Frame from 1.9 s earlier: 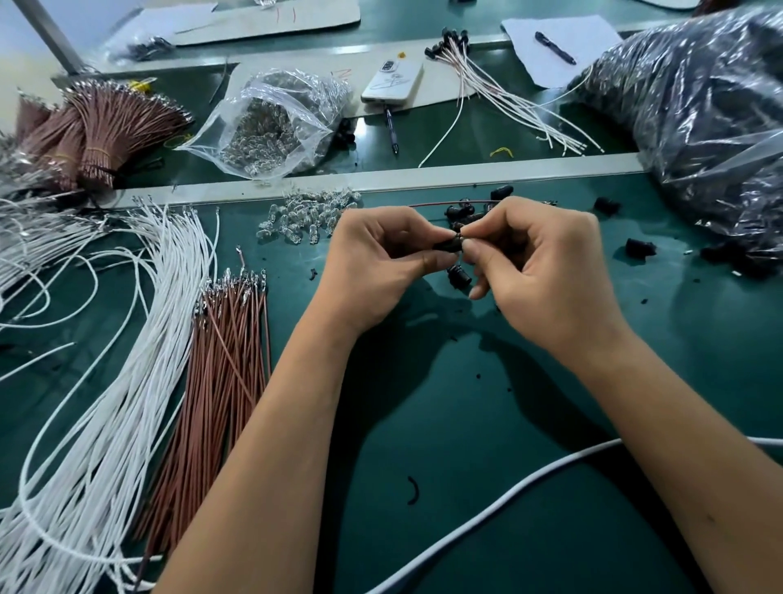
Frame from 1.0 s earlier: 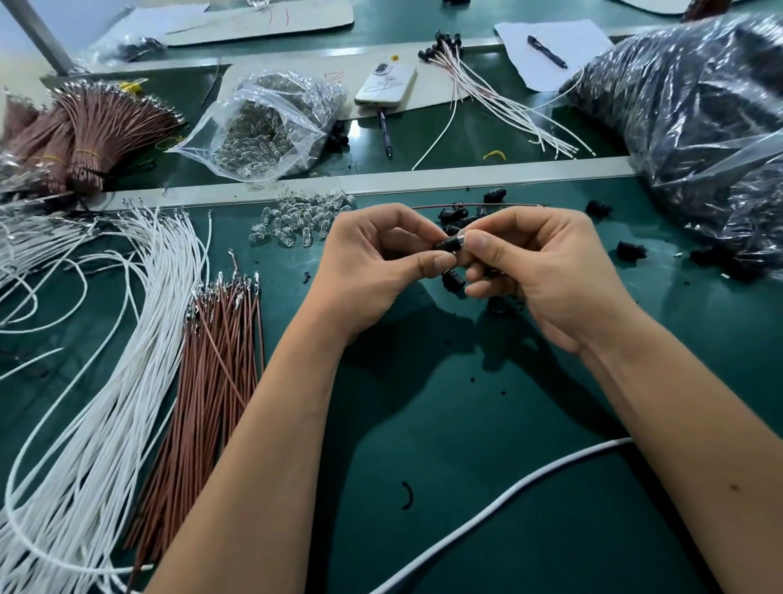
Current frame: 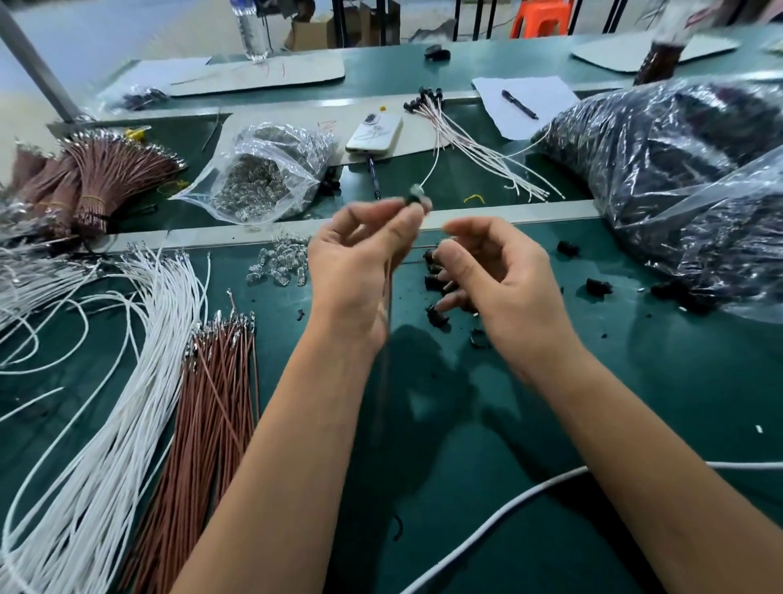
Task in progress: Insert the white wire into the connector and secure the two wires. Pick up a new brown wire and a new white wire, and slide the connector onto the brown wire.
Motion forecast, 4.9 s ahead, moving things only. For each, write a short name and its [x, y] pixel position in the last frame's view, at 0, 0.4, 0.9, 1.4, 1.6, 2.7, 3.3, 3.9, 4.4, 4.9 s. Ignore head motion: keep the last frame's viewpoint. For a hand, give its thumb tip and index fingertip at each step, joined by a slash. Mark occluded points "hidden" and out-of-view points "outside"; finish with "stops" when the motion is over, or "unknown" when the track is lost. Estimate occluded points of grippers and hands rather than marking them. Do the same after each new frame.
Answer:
black connector with attached brown and white wires: [416, 198] [400, 53] [430, 87] [412, 118] stops
small black connector: hidden hidden hidden hidden hidden hidden hidden [433, 291] [424, 260] [443, 269]
brown wire: [446, 245] [446, 245] [446, 245] [446, 245] [446, 245] [407, 239] [499, 210] [530, 203] [580, 215] [581, 222]
left hand: [426, 225]/[407, 214] [431, 56]/[413, 73] [426, 136]/[420, 138] [433, 159]/[434, 160] [424, 190]/[424, 191] [284, 207]/[276, 220] [441, 288]/[441, 298] [430, 277]/[414, 272] [416, 270]/[420, 259] [433, 275]/[435, 268]
right hand: [440, 250]/[440, 240] [480, 133]/[462, 157] [469, 90]/[460, 104] [445, 151]/[460, 138] [442, 176]/[446, 176] [424, 230]/[409, 231] [520, 191]/[519, 187] [530, 192]/[521, 200] [479, 247]/[486, 238] [473, 248]/[483, 240]

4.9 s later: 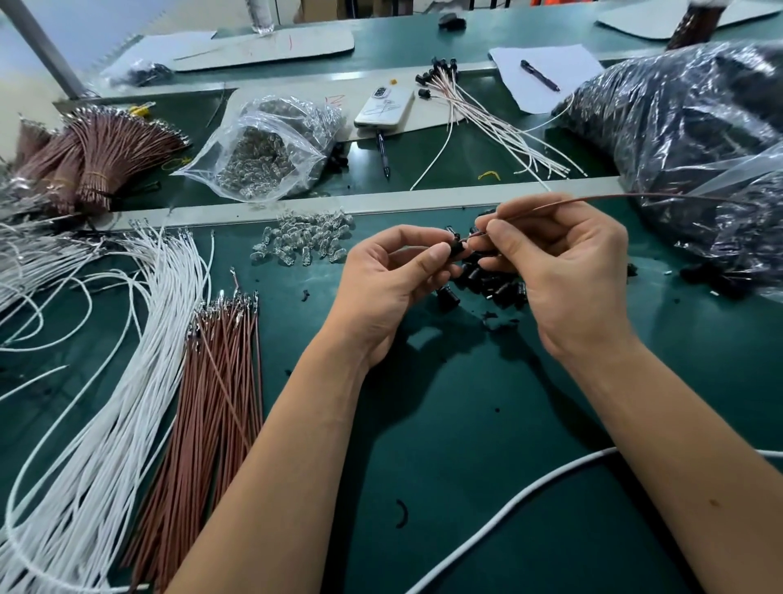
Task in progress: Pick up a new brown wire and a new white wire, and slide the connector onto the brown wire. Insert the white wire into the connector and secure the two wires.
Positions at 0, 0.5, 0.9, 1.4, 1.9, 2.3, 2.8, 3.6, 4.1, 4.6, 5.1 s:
small black connector: [455, 247] [463, 248] [462, 251] [409, 195] hidden hidden hidden [436, 242] [449, 259] [423, 226] [440, 236]
brown wire: [608, 196] [590, 222] [538, 200] [380, 162] [242, 389] [237, 398] [240, 415] [438, 360] [437, 369] [466, 319] [459, 254]
white wire: hidden hidden hidden hidden hidden hidden [286, 143] [566, 161] [609, 180] [555, 175] [553, 193]
left hand: [444, 254]/[447, 247] [454, 253]/[451, 244] [463, 267]/[451, 242] [423, 217]/[416, 200] [149, 217]/[136, 208] [127, 264]/[111, 258] [260, 238]/[251, 223] [441, 265]/[438, 241] [455, 281]/[449, 255] [436, 243]/[430, 221] [431, 235]/[438, 223]
right hand: [488, 225]/[498, 216] [477, 232]/[492, 225] [464, 246]/[466, 241] [431, 287]/[437, 295] [233, 276]/[275, 307] [206, 263]/[211, 263] [301, 35]/[289, 49] [515, 210]/[492, 212] [490, 225]/[495, 211] [471, 255]/[460, 257] [453, 260]/[456, 276]

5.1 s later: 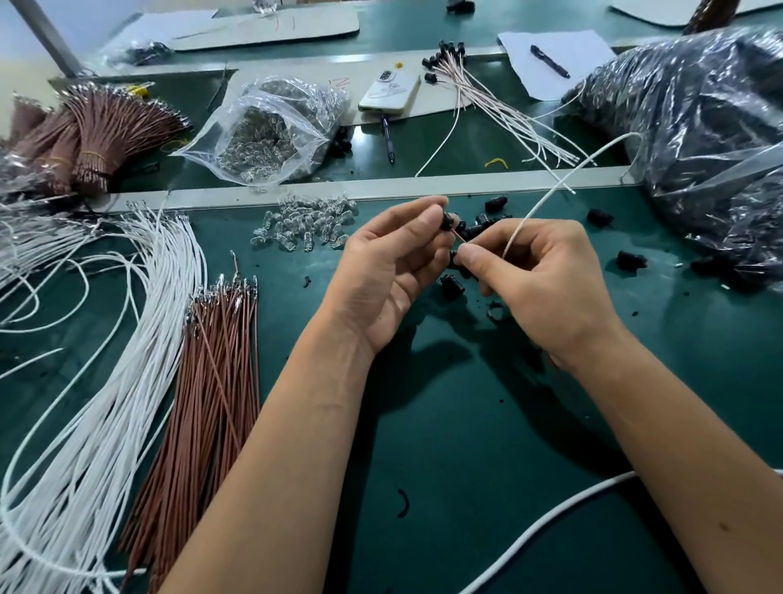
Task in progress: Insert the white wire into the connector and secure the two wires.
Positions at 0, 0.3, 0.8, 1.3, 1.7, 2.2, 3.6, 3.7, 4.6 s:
small black connector: [447, 222] [444, 215] [446, 214] [461, 215] [450, 204] [460, 208] [470, 216] [461, 208] [459, 226]
brown wire: [465, 241] [463, 237] [463, 233] [475, 235] [461, 229] [535, 350] [552, 365] [554, 366] [503, 378]
white wire: [566, 178] [569, 182] [615, 209] [602, 212] [604, 213] [614, 221] [619, 236] [622, 235] [615, 260]
left hand: [438, 220]/[445, 208] [438, 227]/[450, 204] [443, 233]/[453, 203] [457, 236]/[460, 201] [447, 225]/[442, 198] [463, 238]/[452, 198] [478, 243]/[466, 208] [466, 234]/[458, 200] [470, 245]/[466, 233]
right hand: [459, 247]/[462, 263] [460, 244]/[462, 265] [464, 238]/[458, 259] [470, 230]/[460, 264] [464, 236]/[450, 256] [465, 236]/[459, 257] [466, 244]/[463, 260] [465, 246]/[462, 263] [456, 248]/[458, 277]

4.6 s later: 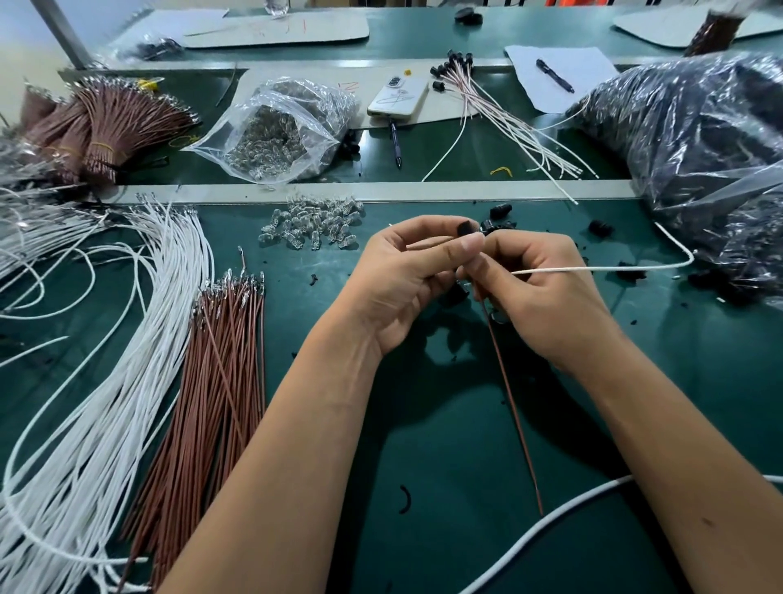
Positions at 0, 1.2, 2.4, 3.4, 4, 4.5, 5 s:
small black connector: [467, 230] [454, 228] [455, 252] [476, 250] [471, 210] [373, 172] [393, 189]
brown wire: [505, 380] [512, 328] [523, 330] [528, 357] [467, 366] [379, 318] [399, 330]
white wire: [618, 268] [623, 283] [601, 323] [636, 247] [616, 124] [396, 221] [429, 301]
left hand: [478, 249]/[474, 237] [466, 251]/[442, 217] [467, 272]/[451, 248] [480, 264]/[482, 246] [471, 220]/[475, 214] [376, 174]/[392, 175] [395, 189]/[398, 188]
right hand: [463, 252]/[464, 280] [514, 229]/[508, 204] [486, 230]/[481, 237] [491, 233]/[499, 232] [473, 241]/[477, 263] [462, 348]/[481, 354] [448, 372]/[461, 394]

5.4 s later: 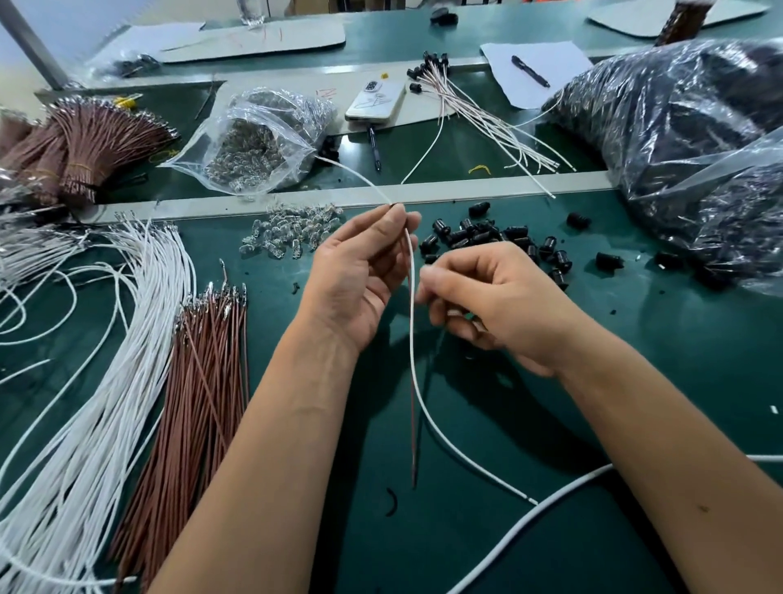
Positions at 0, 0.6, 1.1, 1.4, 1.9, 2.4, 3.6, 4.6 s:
small black connector: [399, 213] [432, 219] [450, 229] [453, 228] [448, 222] [449, 227] [453, 232] [455, 233]
brown wire: [412, 361] [424, 361] [420, 357] [416, 361] [419, 355] [420, 349] [421, 327] [409, 333]
white wire: [412, 361] [413, 429] [406, 450] [398, 451] [391, 450] [400, 446] [406, 439] [404, 441]
left hand: [405, 217]/[405, 214] [440, 242]/[432, 222] [460, 258]/[452, 228] [459, 260]/[453, 226] [462, 256]/[450, 221] [457, 258]/[453, 224] [470, 262]/[466, 216] [472, 265]/[458, 239]
right hand: [421, 276]/[426, 307] [429, 269]/[435, 289] [438, 256]/[444, 273] [435, 253]/[447, 270] [445, 253]/[448, 262] [456, 252]/[441, 260] [465, 232]/[463, 236] [459, 251]/[454, 269]

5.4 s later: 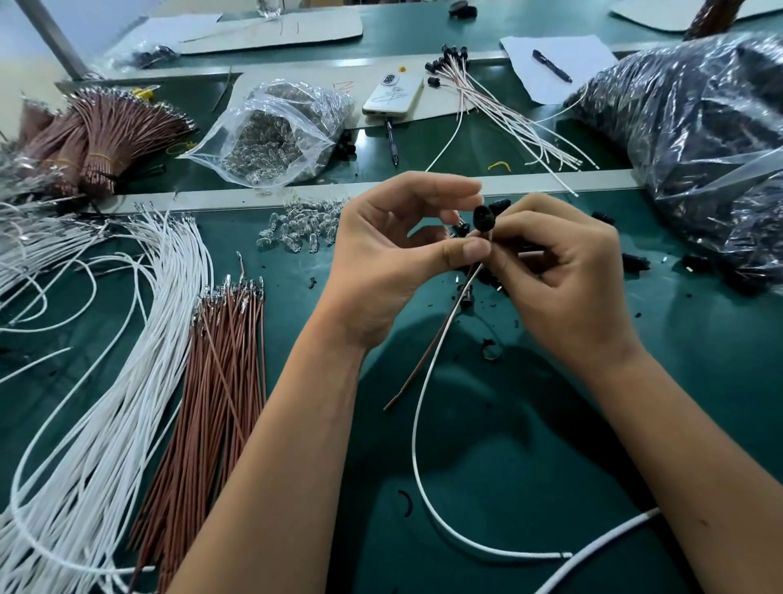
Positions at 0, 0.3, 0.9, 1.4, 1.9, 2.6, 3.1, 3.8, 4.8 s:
small black connector: [483, 218] [481, 227] [495, 226] [498, 229] [500, 236] [513, 218] [508, 219] [494, 227] [297, 182]
brown wire: [440, 331] [437, 335] [417, 367] [433, 342] [448, 319] [449, 329] [445, 333] [427, 331] [344, 319]
white wire: [414, 447] [413, 448] [409, 452] [391, 467] [391, 464] [401, 463] [399, 461] [400, 452] [384, 454]
left hand: [484, 257]/[471, 202] [484, 254]/[474, 239] [490, 247]/[483, 252] [486, 257]/[480, 265] [487, 264]/[484, 269] [503, 263]/[496, 267] [501, 256]/[495, 264] [485, 249]/[490, 232] [289, 191]/[331, 178]
right hand: [474, 237]/[477, 242] [471, 244]/[474, 247] [477, 239]/[481, 228] [489, 232]/[489, 254] [491, 232]/[488, 250] [523, 197]/[503, 230] [525, 196]/[500, 226] [475, 234]/[482, 212] [366, 238]/[370, 229]

